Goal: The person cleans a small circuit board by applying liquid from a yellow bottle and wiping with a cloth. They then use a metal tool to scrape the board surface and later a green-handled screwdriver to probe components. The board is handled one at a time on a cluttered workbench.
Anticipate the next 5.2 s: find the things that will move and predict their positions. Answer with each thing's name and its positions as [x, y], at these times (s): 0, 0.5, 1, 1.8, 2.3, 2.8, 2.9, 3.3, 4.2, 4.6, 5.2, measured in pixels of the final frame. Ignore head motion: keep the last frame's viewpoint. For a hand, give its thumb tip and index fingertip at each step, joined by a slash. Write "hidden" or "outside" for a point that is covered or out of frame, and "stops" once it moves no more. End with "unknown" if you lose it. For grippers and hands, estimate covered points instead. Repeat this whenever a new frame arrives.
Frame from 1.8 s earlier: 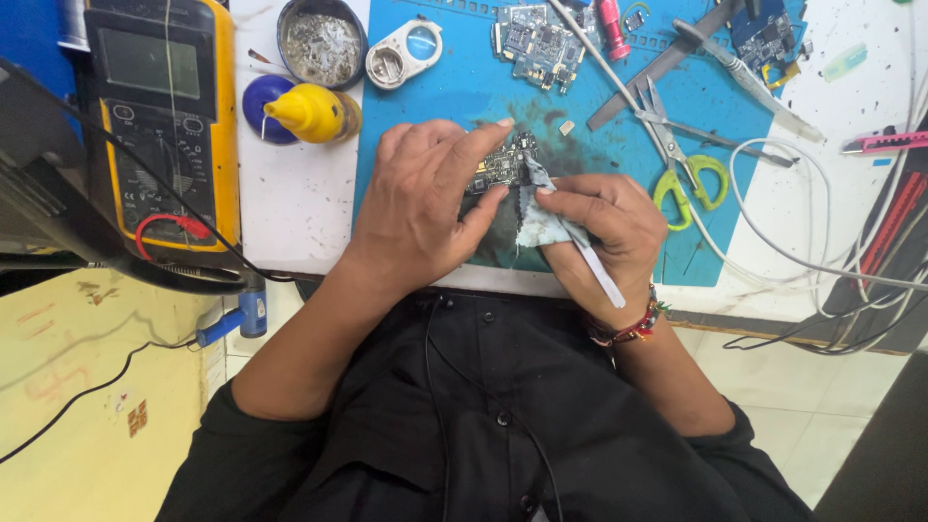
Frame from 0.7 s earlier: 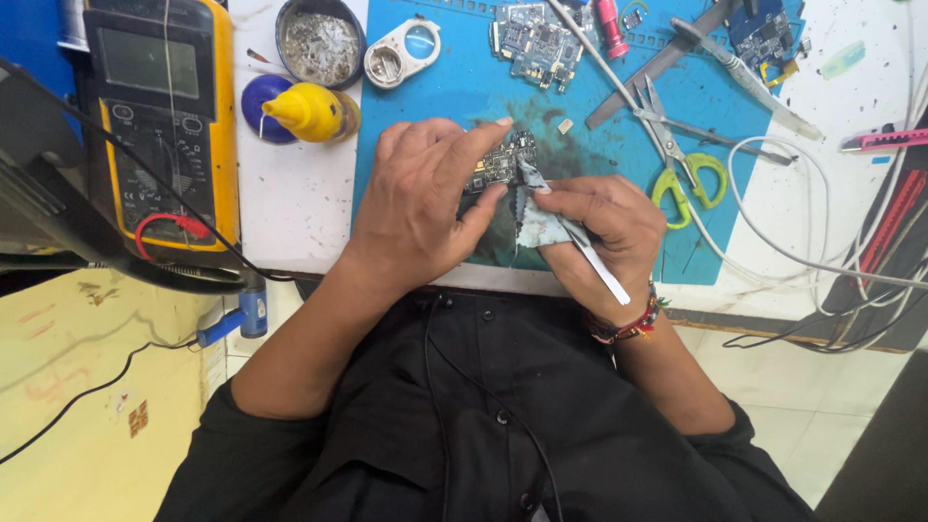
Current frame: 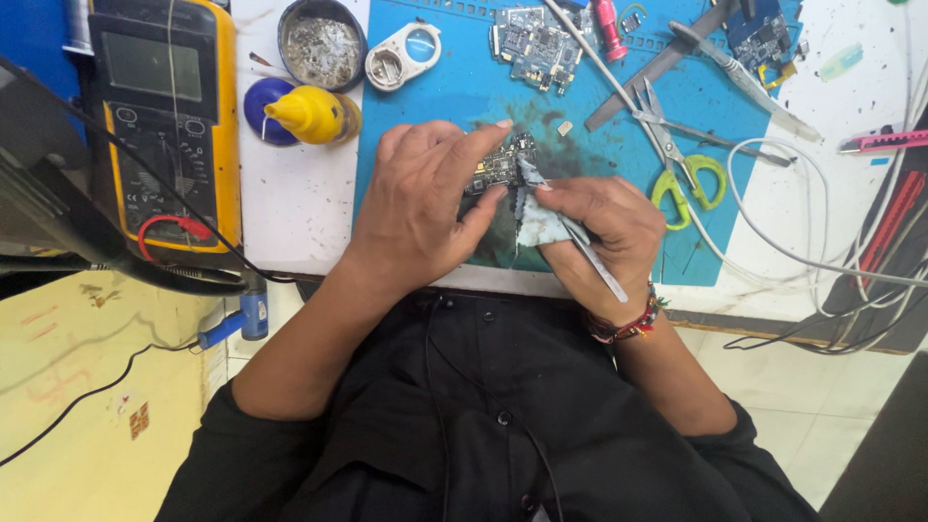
stained pale blue cloth: [539, 218] [538, 216] [538, 216] [561, 194] [564, 190] [560, 192] [561, 189] [559, 188] [561, 191] [562, 190] [566, 214]
metal tweezers: [580, 241] [580, 241] [580, 240] [612, 218] [614, 214] [612, 216] [614, 212] [614, 214] [612, 215] [612, 215] [626, 239]
right hand: [537, 219]/[530, 174] [534, 218]/[532, 173] [535, 214]/[530, 167] [552, 166]/[557, 153] [555, 163]/[558, 152] [548, 161]/[553, 147] [557, 160]/[559, 151] [557, 166]/[562, 156] [556, 168]/[561, 155] [555, 163]/[559, 150] [563, 190]/[573, 185]

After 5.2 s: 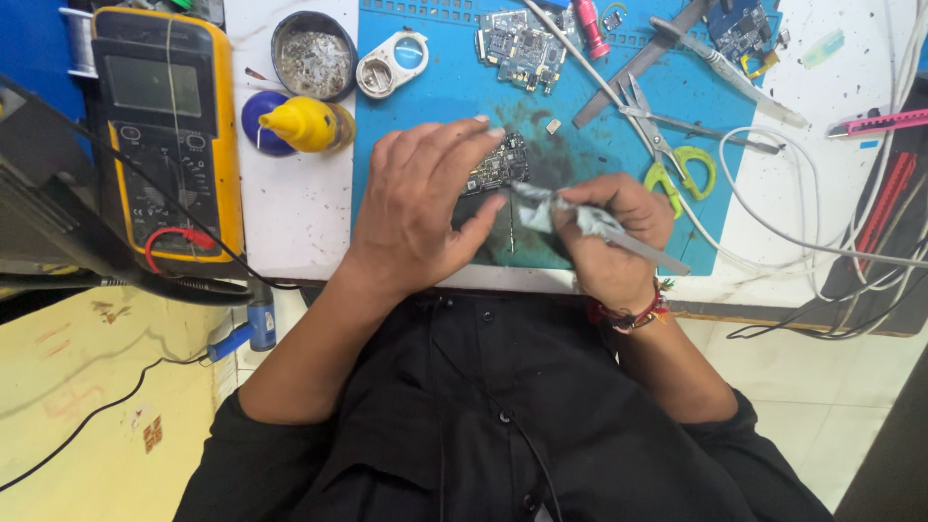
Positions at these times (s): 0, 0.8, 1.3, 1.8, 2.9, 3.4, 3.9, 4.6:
stained pale blue cloth: [554, 213] [582, 259] [589, 241] [581, 238] [530, 218] stops
metal tweezers: [612, 233] [635, 272] [650, 266] [630, 252] [575, 79] [613, 91] [654, 93] [650, 95]
circuit board with silver shields: [523, 51] [523, 51] [523, 51] [523, 51] [525, 56] [544, 51] [563, 66] [562, 70]
left hand: [494, 202]/[494, 139] [516, 280]/[502, 263] [512, 265]/[496, 243] [506, 262]/[502, 252] [487, 192]/[474, 134] stops
right hand: [548, 190]/[558, 184] [607, 228]/[562, 240] [622, 218]/[579, 220] [643, 215]/[611, 201] [519, 107]/[551, 40] [577, 64]/[595, 51] [610, 75]/[617, 61] [605, 74]/[610, 59]

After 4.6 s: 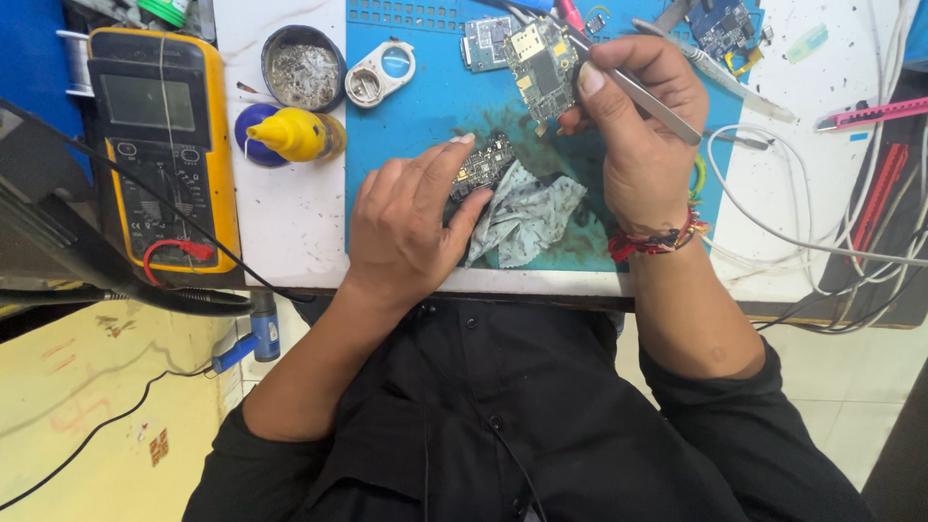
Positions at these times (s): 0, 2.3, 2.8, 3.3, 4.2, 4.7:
stained pale blue cloth: [525, 215] [525, 215] [525, 215] [525, 215] [515, 209] [648, 102]
metal tweezers: [635, 91] hidden hidden outside [570, 172] [732, 135]
circuit board with silver shields: [545, 70] [599, 17] stops

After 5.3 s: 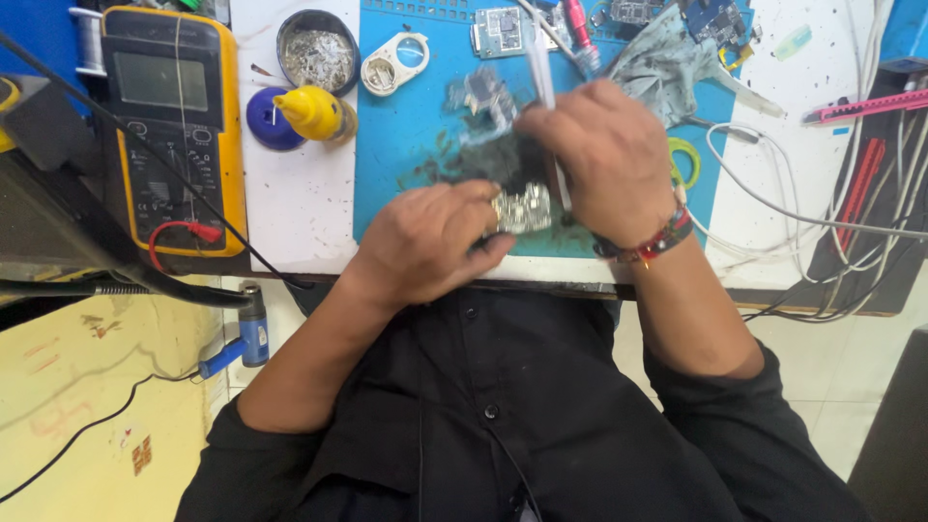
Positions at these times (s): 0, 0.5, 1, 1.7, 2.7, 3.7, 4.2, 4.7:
small black circuit board: [519, 210] [521, 143] [487, 53] stops
stained pale blue cloth: [664, 65] [664, 65] [664, 65] [731, 52] [739, 56] [720, 130] [745, 145] [612, 170]
metal tweezers: [548, 116] [700, 100] [668, 166] hidden hidden [791, 61] stops
L-shaped blue circuit board: [486, 101] [549, 166] [490, 170] [488, 163] [499, 161] [480, 166] stops
yellow squeeze bottle: [316, 115] [316, 115] [316, 115] [316, 115] [316, 115] [320, 118] [386, 136] [368, 126]
gray-white toothbrush: [740, 90] [740, 90] [740, 90] [740, 90] [740, 90] [770, 178] [783, 219] [758, 122]
looped white cable: [757, 200] [757, 200] [757, 200] [757, 200] [757, 200] [769, 247] [818, 187] [818, 187]
left hand: [506, 239]/[483, 218] [518, 186]/[477, 169] [500, 198]/[468, 125] [498, 206]/[464, 144] [495, 205]/[472, 146] [361, 132]/[297, 87] [393, 158]/[367, 98] [396, 147]/[348, 91]
right hand: [545, 134]/[531, 125] [637, 120]/[724, 52] [660, 162]/[676, 141] [693, 95]/[786, 18] [617, 257]/[621, 240] [772, 208]/[781, 201] [778, 250]/[795, 225] [724, 198]/[779, 146]

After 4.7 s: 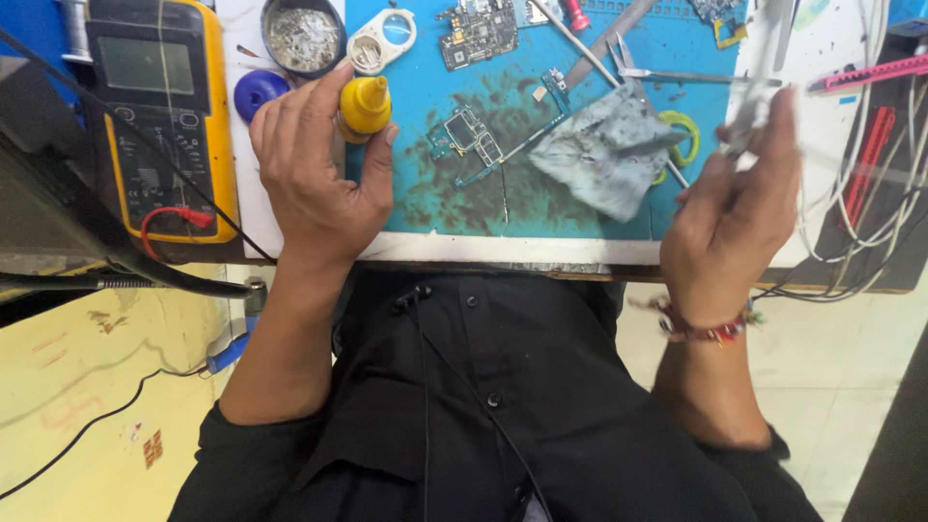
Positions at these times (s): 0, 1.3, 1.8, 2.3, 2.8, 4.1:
stained pale blue cloth: [609, 151] hidden [824, 11] stops
yellow squeeze bottle: [364, 106] [389, 117] [402, 139] [404, 150] [406, 154] [402, 143]
gray-white toothbrush: [754, 94] [755, 19] [609, 115] [584, 133] [548, 193] [539, 193]
left hand: [393, 128]/[344, 71] [411, 139]/[368, 84] [413, 161]/[380, 99] [387, 172]/[400, 96] [388, 173]/[402, 111] [372, 164]/[388, 111]
right hand: [722, 176]/[777, 119] [695, 66]/[690, 38] [612, 166]/[609, 140] [591, 169]/[605, 138] [568, 220]/[575, 196] [556, 221]/[562, 194]

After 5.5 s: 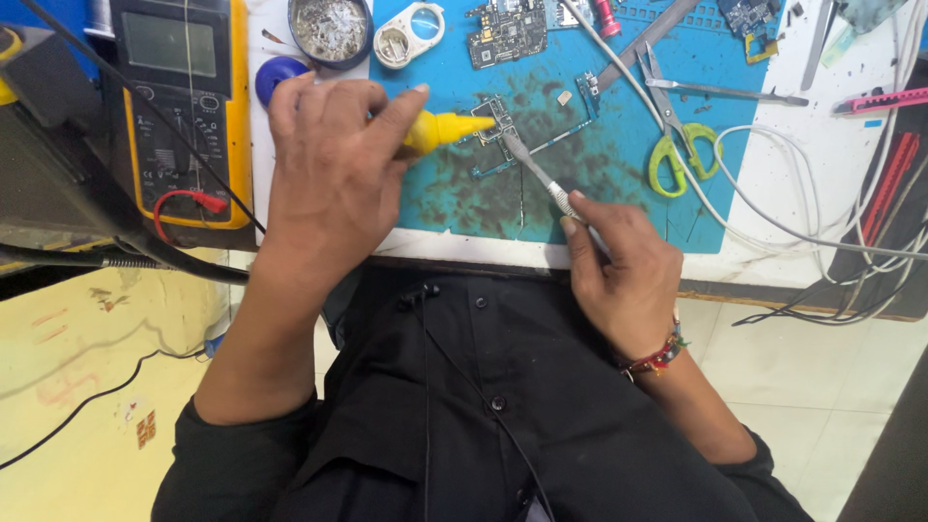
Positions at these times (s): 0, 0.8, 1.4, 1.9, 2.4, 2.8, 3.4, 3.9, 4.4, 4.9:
yellow squeeze bottle: [431, 130] [315, 98] stops
gray-white toothbrush: [552, 188] [538, 172] [532, 164] [532, 171] [514, 148] [538, 160] [536, 138] [546, 168] stops
left hand: [407, 152]/[414, 94] [357, 132]/[276, 82] [495, 182]/[467, 81] [501, 178]/[452, 68] [506, 188]/[426, 72] [506, 182]/[439, 66] [503, 181]/[462, 88] [502, 172]/[464, 82] [500, 183]/[466, 99] [502, 172]/[466, 83]
right hand: [570, 219]/[573, 194] [568, 222]/[568, 193] [558, 219]/[558, 183] [547, 206]/[545, 171] [546, 218]/[544, 179] [553, 205]/[554, 171] [555, 203]/[554, 168] [559, 207]/[559, 167] [561, 226]/[558, 185] [553, 209]/[549, 163]

